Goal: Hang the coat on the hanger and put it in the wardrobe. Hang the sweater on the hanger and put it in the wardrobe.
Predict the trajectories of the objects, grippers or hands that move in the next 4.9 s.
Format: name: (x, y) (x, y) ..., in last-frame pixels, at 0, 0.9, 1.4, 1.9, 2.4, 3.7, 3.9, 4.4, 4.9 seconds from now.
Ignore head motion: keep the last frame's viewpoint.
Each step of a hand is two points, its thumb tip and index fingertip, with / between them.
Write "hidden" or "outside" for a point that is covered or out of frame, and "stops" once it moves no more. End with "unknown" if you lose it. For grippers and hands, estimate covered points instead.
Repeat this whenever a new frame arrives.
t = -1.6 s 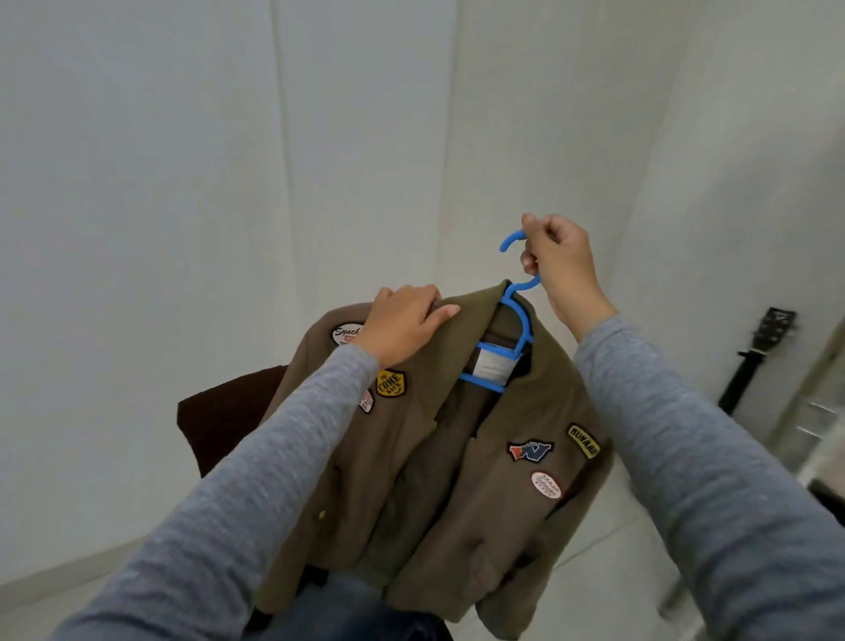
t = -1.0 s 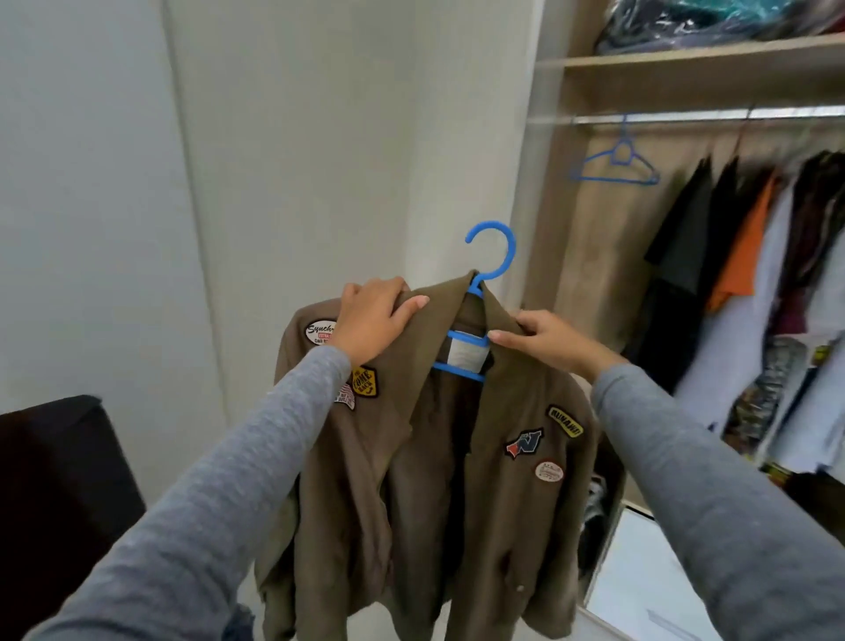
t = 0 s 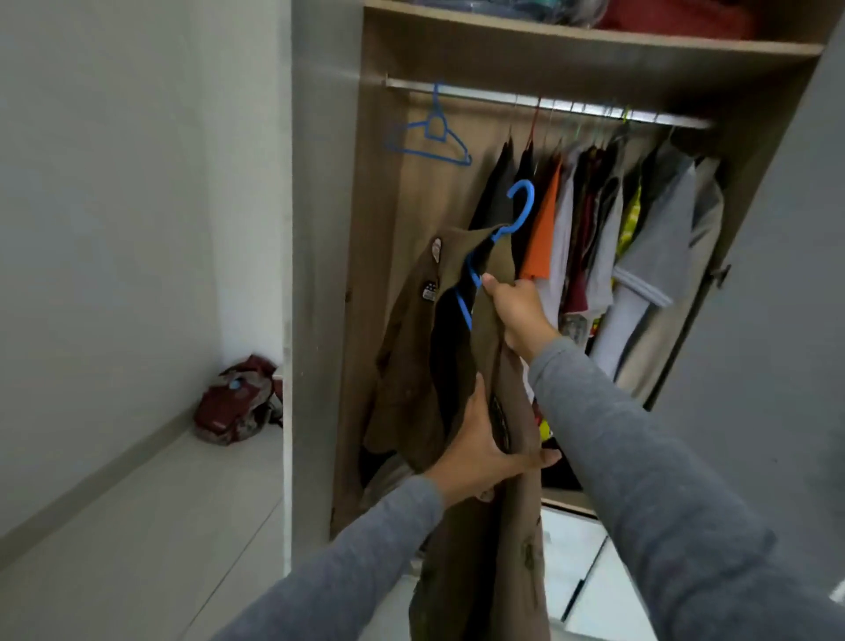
olive coat with patches: (462, 416) (453, 232) (476, 176) (469, 187) (467, 256) stops
blue plastic hanger: (482, 264) (476, 127) (492, 97) (489, 112) (492, 97) (492, 108) stops
blue plastic hanger: (434, 133) (434, 133) (434, 133) (434, 133) (434, 133) (441, 149) (435, 189) (465, 255) (483, 285)
left hand: (555, 455)/(481, 370) (474, 215)/(466, 197) (489, 168)/(482, 153) (477, 188)/(472, 175) (421, 176)/(434, 180) (427, 181)/(432, 173) (420, 216)/(422, 208) (452, 229)/(449, 244) (475, 270)/(466, 288)
right hand: (483, 275)/(486, 281) (460, 153)/(458, 159) (477, 120)/(476, 122) (476, 137)/(476, 138) (463, 102)/(471, 95) (442, 153)/(440, 159) (443, 185)/(441, 191) (482, 233)/(489, 255) (503, 266)/(514, 281)

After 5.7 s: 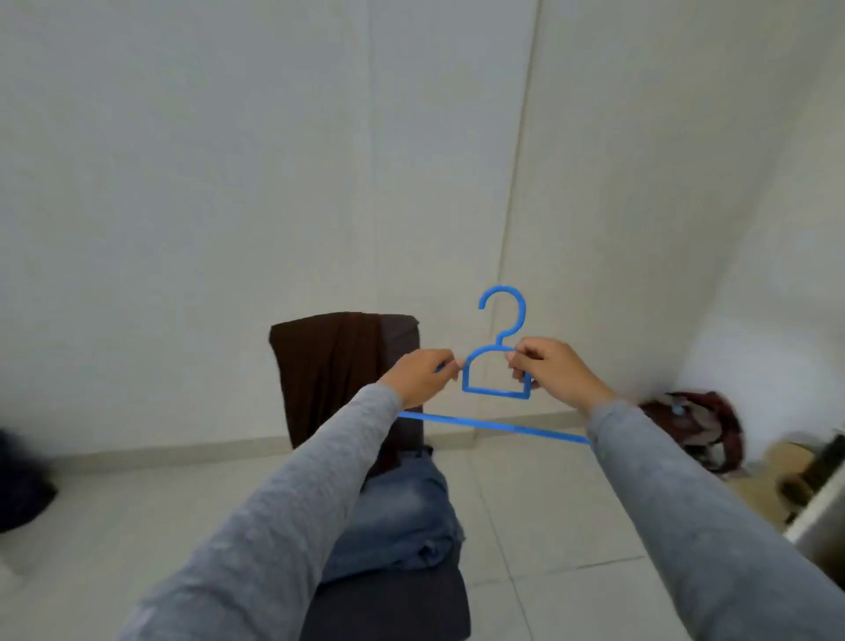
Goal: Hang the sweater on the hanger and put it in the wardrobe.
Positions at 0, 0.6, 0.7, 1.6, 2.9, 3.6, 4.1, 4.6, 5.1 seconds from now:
blue plastic hanger: (495, 374) (343, 307) (345, 292) (347, 292) (321, 321) (322, 266) (276, 198) (267, 170) (283, 227)
dark brown sweater: (327, 377) (327, 377) (327, 377) (317, 377) (279, 362) (231, 318) (214, 292) (208, 281) (205, 284)
left hand: (458, 363)/(447, 383) (298, 300)/(296, 323) (300, 289)/(299, 312) (289, 328)/(268, 336) (294, 303)/(299, 313) (276, 231)/(269, 241) (254, 217)/(254, 223) (240, 206)/(248, 210) (218, 198)/(201, 204)
right hand: (508, 357)/(514, 373) (337, 276)/(338, 286) (339, 263)/(340, 272) (348, 284)/(349, 286) (314, 302)/(308, 301) (319, 245)/(323, 268) (295, 172)/(285, 192) (290, 152)/(278, 175) (302, 214)/(300, 233)

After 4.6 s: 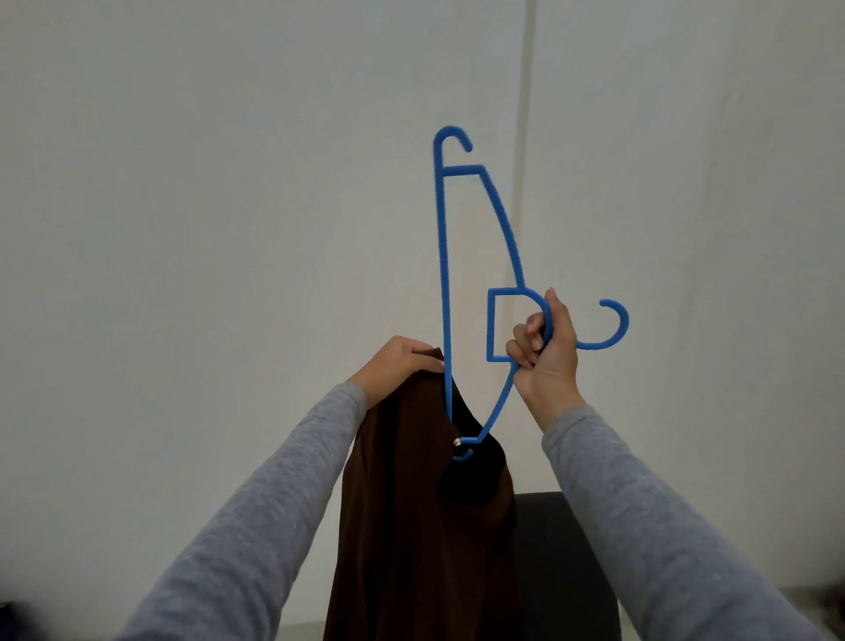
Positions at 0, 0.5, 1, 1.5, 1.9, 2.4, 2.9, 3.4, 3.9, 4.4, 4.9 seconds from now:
blue plastic hanger: (508, 320) (503, 397) (541, 415) (531, 400) (504, 408) (508, 458) (523, 435) (541, 432) (576, 426) (595, 433) (600, 433)
dark brown sweater: (416, 515) (426, 529) (466, 564) (490, 549) (435, 520) (460, 568) (486, 576) (492, 569) (507, 557) (521, 562) (536, 577)
left hand: (442, 364)/(449, 369) (410, 352)/(389, 365) (403, 392)/(395, 390) (436, 353)/(446, 354) (433, 315)/(428, 318) (389, 386)/(388, 384) (454, 401)/(438, 399) (422, 427)/(403, 405) (427, 402)/(429, 413) (433, 398)/(435, 416) (484, 399)/(484, 408)
right hand: (545, 291)/(534, 329) (532, 375)/(539, 411) (569, 393)/(581, 423) (556, 365)/(548, 386) (541, 398)/(525, 410) (523, 441)/(534, 470) (515, 383)/(517, 417) (536, 381)/(538, 399) (562, 377)/(566, 401) (585, 387)/(593, 408) (589, 387)/(599, 409)

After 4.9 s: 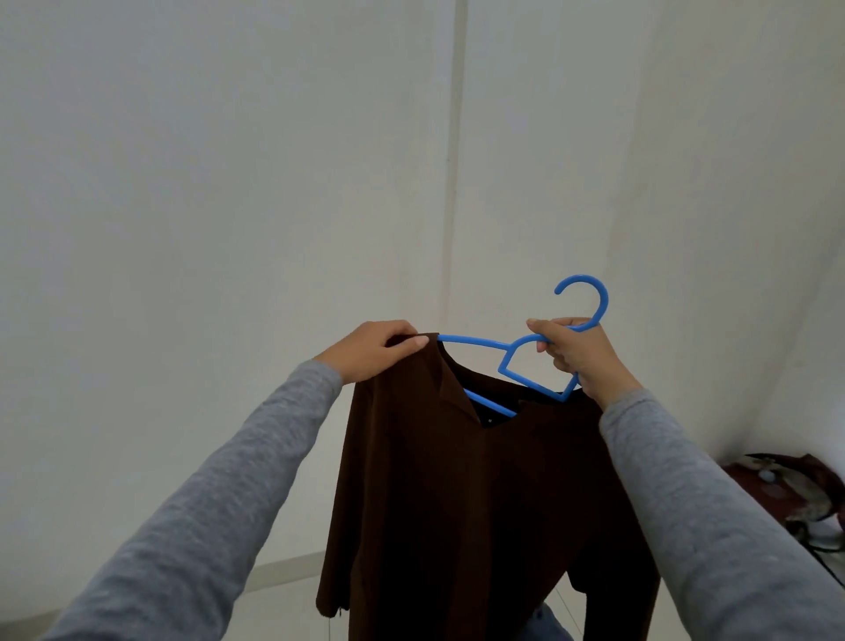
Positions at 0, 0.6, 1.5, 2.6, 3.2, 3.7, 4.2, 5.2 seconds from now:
blue plastic hanger: (537, 363) (510, 361) (503, 354) (428, 325) (671, 351) hidden hidden hidden
dark brown sweater: (475, 502) (462, 510) (461, 513) (415, 502) (585, 566) outside hidden outside
left hand: (423, 337)/(423, 347) (438, 341)/(446, 334) (444, 337)/(421, 354) (368, 323)/(362, 336) (557, 364)/(526, 327) unknown
right hand: (528, 319)/(537, 340) (498, 313)/(506, 333) (485, 306)/(498, 333) (510, 349)/(508, 354) (769, 377)/(772, 404) unknown

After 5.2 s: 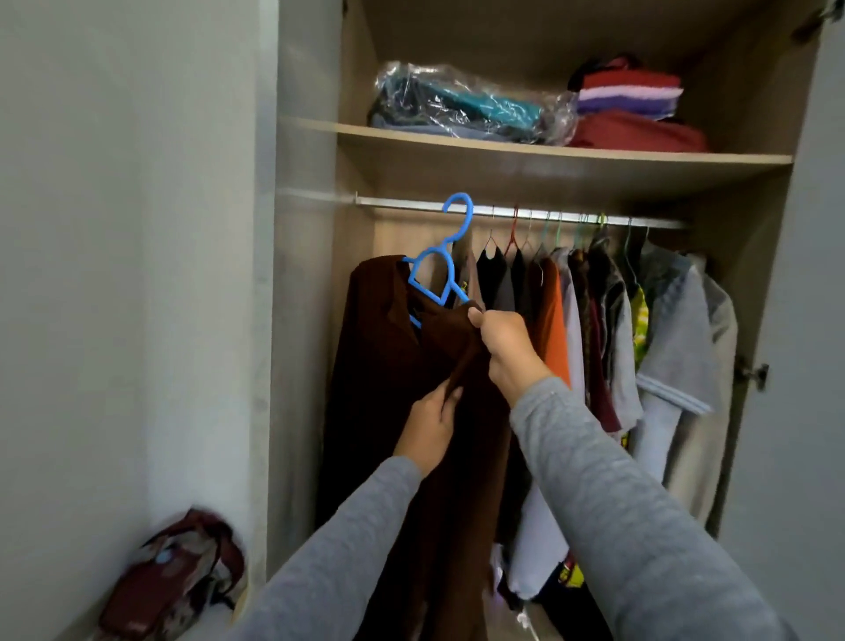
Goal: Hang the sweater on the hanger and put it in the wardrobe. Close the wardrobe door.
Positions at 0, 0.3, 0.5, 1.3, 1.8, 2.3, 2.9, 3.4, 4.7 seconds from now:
blue plastic hanger: (434, 274) (423, 259) (424, 246) (428, 234) stops
dark brown sweater: (416, 436) (407, 389) (421, 341) (426, 317) (432, 336) (447, 345) stops
mirrored wardrobe door: (799, 370) (799, 370) (799, 370) (799, 370) (799, 370) (799, 370) (799, 370) outside (738, 340)
left hand: (457, 392)/(468, 385) (433, 348)/(444, 345) (433, 321)/(445, 314) (424, 291)/(429, 291) (433, 302)/(438, 302) (515, 385)/(517, 378) outside outside (682, 334)/(702, 312)
right hand: (462, 315)/(467, 314) (451, 289)/(456, 278) (445, 272)/(440, 265) (428, 252)/(422, 259) (443, 276)/(440, 272) (545, 339)/(544, 328) outside outside (674, 415)/(674, 390)

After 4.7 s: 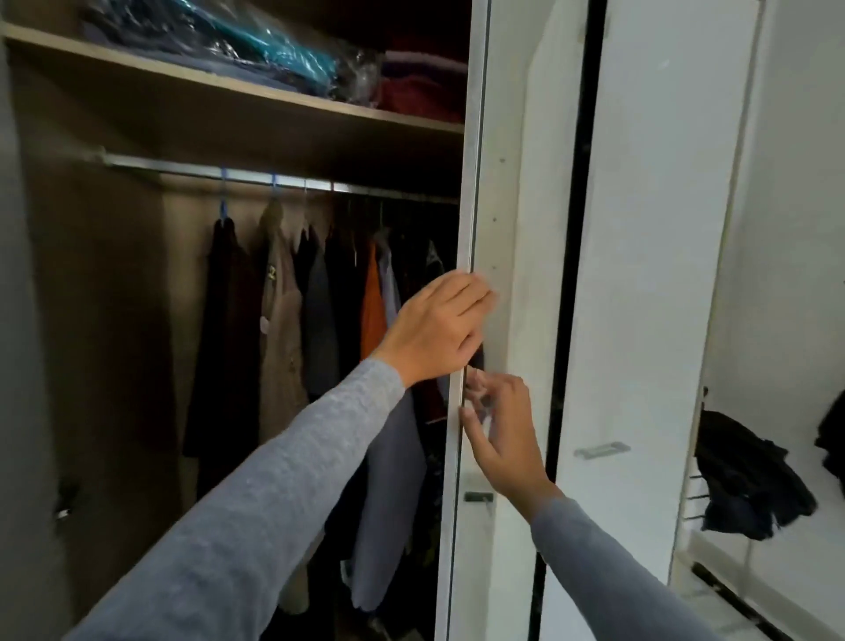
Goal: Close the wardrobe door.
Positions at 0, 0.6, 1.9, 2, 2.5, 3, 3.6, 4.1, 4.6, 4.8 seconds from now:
mirrored wardrobe door: (515, 317) (469, 240) (485, 247) (489, 243) (491, 261) stops
white wardrobe door with sticker: (20, 397) (20, 397) (20, 397) (20, 397) (20, 397) outside (158, 266) (217, 278) (213, 281) (210, 284)
left hand: (469, 314)/(487, 289) (382, 289)/(377, 255) (356, 332)/(342, 304) (342, 320)/(326, 284) outside outside (230, 450)/(194, 407) (299, 350)/(285, 314) (308, 347)/(289, 316) (310, 344)/(291, 314)
right hand: (466, 404)/(468, 375) (414, 301)/(418, 282) (407, 350)/(398, 327) (404, 350)/(393, 328) (97, 284)/(108, 201) outside (222, 366)/(197, 346) (340, 336)/(321, 305) (331, 321)/(339, 281) (331, 321)/(341, 283)

